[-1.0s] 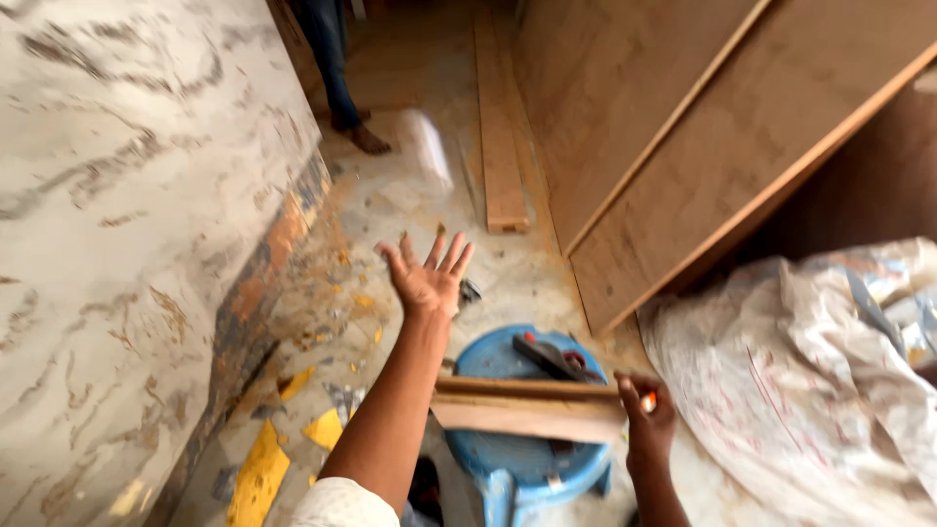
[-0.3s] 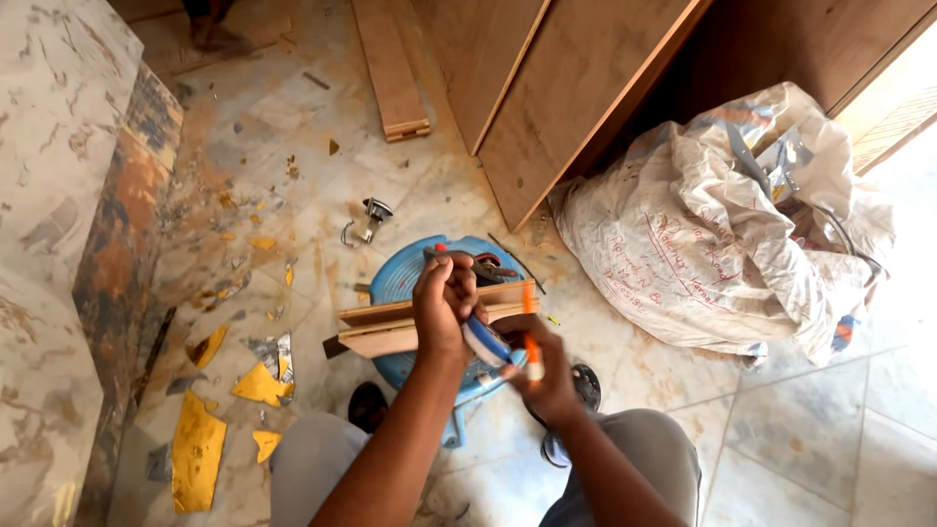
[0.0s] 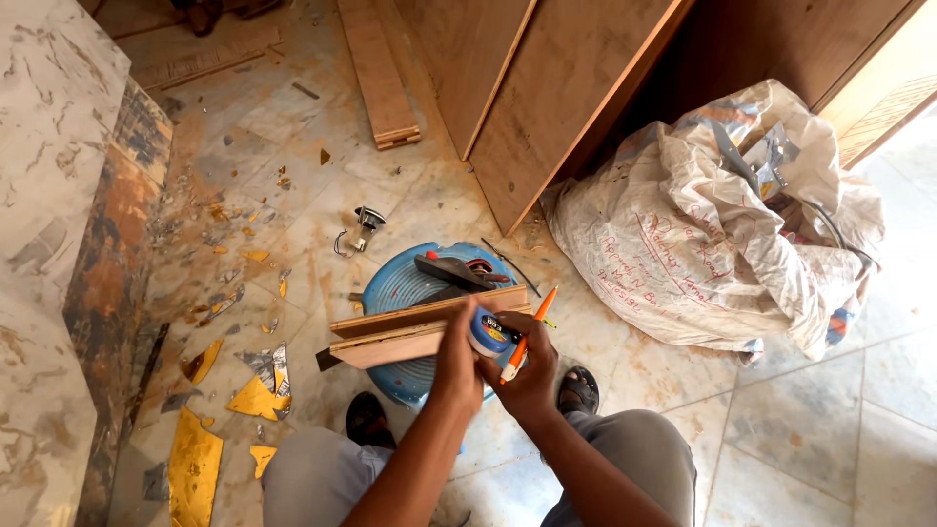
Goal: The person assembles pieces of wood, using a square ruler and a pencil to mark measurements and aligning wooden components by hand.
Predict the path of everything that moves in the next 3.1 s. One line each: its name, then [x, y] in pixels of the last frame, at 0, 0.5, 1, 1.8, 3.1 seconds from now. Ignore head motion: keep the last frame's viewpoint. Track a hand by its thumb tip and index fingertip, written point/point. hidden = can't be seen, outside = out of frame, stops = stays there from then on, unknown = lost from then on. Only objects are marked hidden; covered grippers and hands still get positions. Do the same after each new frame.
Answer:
blue and silver tape measure: [489, 332] [479, 333] [432, 315] [403, 307] [400, 311]
orange pencil: [529, 334] [531, 314] [590, 285] [559, 281] [553, 277]
left hand: [464, 297]/[481, 296] [495, 334]/[481, 296] [441, 316]/[432, 304] [410, 307]/[408, 302] [406, 303]/[404, 300]
right hand: [474, 355]/[502, 323] [496, 338]/[506, 319] [562, 284]/[574, 278] [528, 283]/[537, 279] [524, 276]/[533, 274]

